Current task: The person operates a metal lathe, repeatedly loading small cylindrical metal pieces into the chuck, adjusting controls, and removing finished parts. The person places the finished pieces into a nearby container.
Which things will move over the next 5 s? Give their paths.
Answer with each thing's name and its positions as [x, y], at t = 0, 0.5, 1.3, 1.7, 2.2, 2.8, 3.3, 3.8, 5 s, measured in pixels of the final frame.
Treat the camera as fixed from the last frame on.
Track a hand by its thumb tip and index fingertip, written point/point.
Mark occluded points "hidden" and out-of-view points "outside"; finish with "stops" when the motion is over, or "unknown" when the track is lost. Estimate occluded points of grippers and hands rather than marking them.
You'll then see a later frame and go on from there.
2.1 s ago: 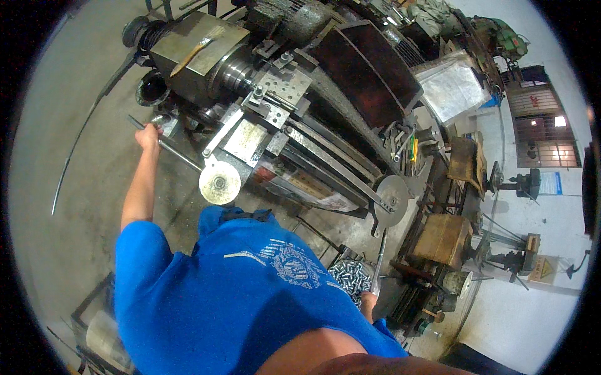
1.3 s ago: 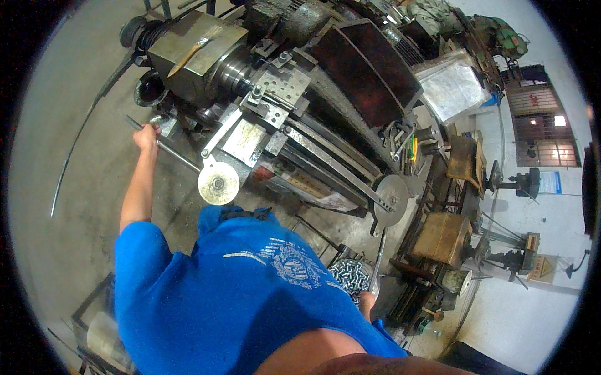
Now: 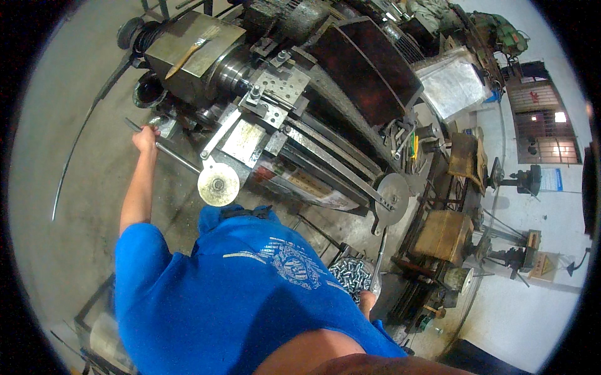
steel cross-slide lever with pale disc: [177, 157] [176, 157] [167, 156] [167, 166] [155, 207] [152, 221] stops
carriage feed lever with dark disc: [381, 254] [381, 252] [397, 238] [416, 219] [413, 221] [408, 238] [403, 246] [399, 246] [391, 250]
lathe carriage with perforated tool plate: [279, 90] [279, 90] [255, 95] [287, 92] [289, 108] [286, 110] [280, 108] stops
left hand: [150, 127]/[148, 127] [147, 125]/[148, 127] [133, 124]/[120, 118] [137, 142]/[134, 145] [127, 209]/[123, 216] [127, 225]/[125, 232] [123, 227]/[125, 237] [124, 226]/[124, 234] [123, 221]/[125, 231]
right hand: [363, 292]/[365, 296] [363, 291]/[365, 295] [396, 256]/[401, 258] [430, 226]/[432, 226] [427, 231]/[428, 232] [413, 249]/[418, 251] [404, 265]/[408, 266] [399, 269]/[401, 274] [384, 277]/[390, 282]

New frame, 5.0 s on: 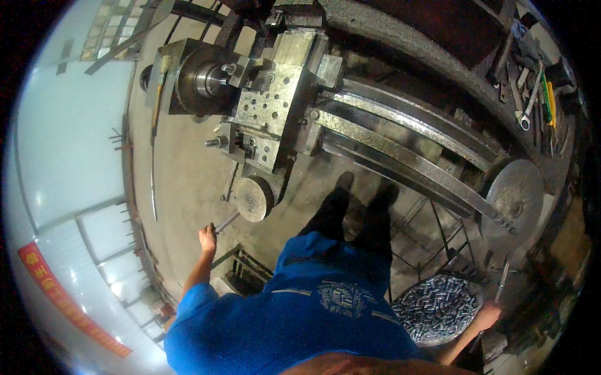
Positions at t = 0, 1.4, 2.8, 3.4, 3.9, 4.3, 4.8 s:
steel cross-slide lever with pale disc: [229, 220] [215, 183] [208, 175] stops
carriage feed lever with dark disc: [503, 277] [563, 223] stops
long steel collet lever: [152, 159] [152, 159] [152, 159] [152, 159] [152, 159] [159, 166] [159, 181]
lathe carriage with perforated tool plate: [267, 101] [275, 74] [260, 68] stops
small metal cylinder: [224, 82] [224, 82] [224, 82] [224, 82] [212, 83] [202, 85] [189, 87]
left hand: [211, 222]/[214, 230] [201, 151]/[203, 156] [230, 125]/[227, 125] [237, 128]/[230, 123] [144, 171]/[146, 169] [160, 198]/[170, 201] [172, 207]/[173, 206]
right hand: [491, 299]/[495, 306] [507, 275]/[524, 272] [372, 290]/[375, 286] [380, 216]/[387, 199] [231, 90]/[238, 79] [227, 84]/[237, 75] [197, 95]/[204, 82]

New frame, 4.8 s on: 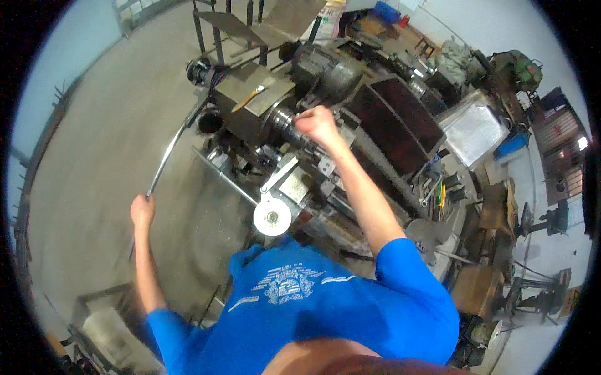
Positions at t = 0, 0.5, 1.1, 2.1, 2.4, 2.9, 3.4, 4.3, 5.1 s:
long steel collet lever: [166, 157] [173, 144] stops
small metal cylinder: [297, 118] [301, 167] [317, 176] [305, 176] [299, 173] [284, 160] [292, 161] [350, 173] [408, 136]
left hand: [151, 192]/[147, 193] [297, 157]/[303, 167] [313, 165]/[322, 177] [298, 165]/[304, 182] [294, 165]/[301, 179] [279, 154]/[290, 168] [283, 152]/[294, 167] [342, 164]/[352, 176] [301, 179]/[302, 172]
right hand: [300, 126]/[300, 122] [306, 188]/[300, 176] [310, 198]/[315, 177] [302, 197]/[303, 180] [300, 199]/[301, 178] [288, 185]/[288, 154] [296, 188]/[295, 156] [351, 200]/[351, 180] [413, 139]/[416, 137]

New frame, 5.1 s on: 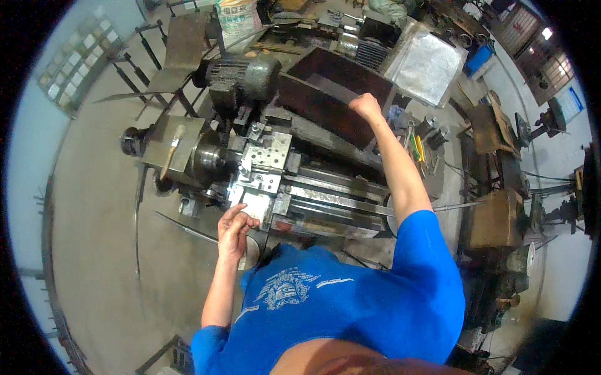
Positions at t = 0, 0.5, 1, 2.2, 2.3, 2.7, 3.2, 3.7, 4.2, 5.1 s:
long steel collet lever: [136, 216] [136, 216] [136, 216] [136, 216] [136, 216] [136, 216] [136, 216] [135, 242] [137, 236] [118, 224]
small metal cylinder: hidden hidden [393, 300] [266, 243] [251, 240] [215, 227] [230, 161] [229, 160] [224, 158] [225, 153]
left hand: [246, 214]/[247, 204] [207, 220]/[208, 215] [211, 216]/[211, 213] [271, 245]/[270, 241] [259, 242]/[260, 241] [221, 225]/[226, 235] [141, 229]/[141, 221] [142, 276]/[139, 275] [147, 265]/[143, 267] [114, 251]/[112, 246]
right hand: [357, 106]/[361, 102] [322, 237]/[327, 224] [389, 301]/[395, 300] [277, 268]/[265, 253] [265, 265]/[253, 252] [233, 244]/[222, 237] [238, 165]/[240, 160] [236, 162]/[236, 157] [224, 149]/[229, 153] [234, 147]/[234, 149]

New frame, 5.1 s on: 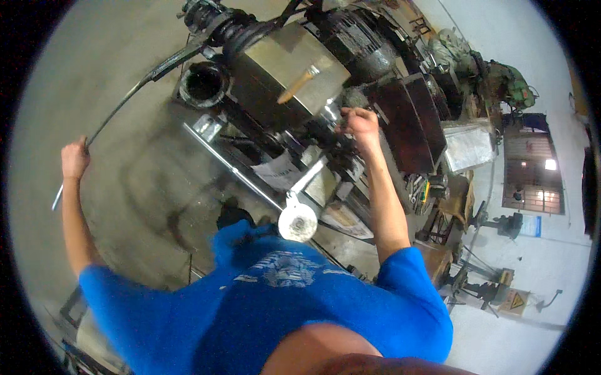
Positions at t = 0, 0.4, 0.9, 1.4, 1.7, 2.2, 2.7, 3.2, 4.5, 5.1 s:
steel cross-slide lever with pale disc: [240, 175] [240, 175] [240, 175] [240, 175] [240, 175] [240, 175] [240, 175] [240, 175] [229, 189] [227, 193]
carriage feed lever with dark disc: [426, 245] [426, 245] [426, 245] [426, 245] [426, 245] [426, 245] [426, 245] [426, 245] [383, 276] [377, 287]
long steel collet lever: [113, 112] [116, 98] [124, 114] stops
lathe carriage with perforated tool plate: [364, 148] [364, 148] [364, 148] [364, 148] [364, 148] [364, 148] [364, 148] [364, 148] [321, 132] [306, 135]
wooden-handled brush: [300, 83] [300, 83] [300, 83] [300, 83] [300, 83] [343, 137] [331, 135] [308, 87] stops
left hand: [81, 149]/[82, 141] [78, 138]/[80, 127] [203, 132]/[198, 124] [173, 128]/[172, 120] [239, 90]/[236, 71] [323, 141]/[323, 134] [316, 135]/[313, 134] [294, 94]/[285, 87] [194, 144]/[188, 139] [191, 147]/[186, 139]
right hand: [348, 117]/[342, 117] [344, 116]/[342, 121] [378, 183]/[378, 177] [386, 243]/[385, 241] [376, 235]/[374, 232] [368, 241]/[367, 239] [370, 247]/[369, 245] [406, 245]/[406, 242] [378, 290]/[381, 291] [369, 304]/[369, 307]

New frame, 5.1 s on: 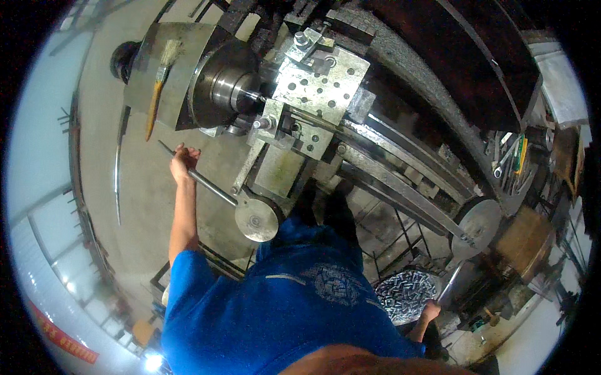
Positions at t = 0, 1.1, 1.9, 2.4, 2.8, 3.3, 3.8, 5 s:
steel cross-slide lever with pale disc: [210, 187] [216, 171] stops
carriage feed lever with dark disc: [450, 280] [453, 266] stops
lathe carriage with perforated tool plate: [317, 89] [329, 73] [337, 68] stops
left hand: [184, 150]/[183, 144] [190, 140]/[191, 133] stops
right hand: [430, 301]/[431, 304] [427, 297]/[428, 302] [430, 294]/[431, 296] [427, 298]/[428, 301] [424, 297]/[425, 298] stops

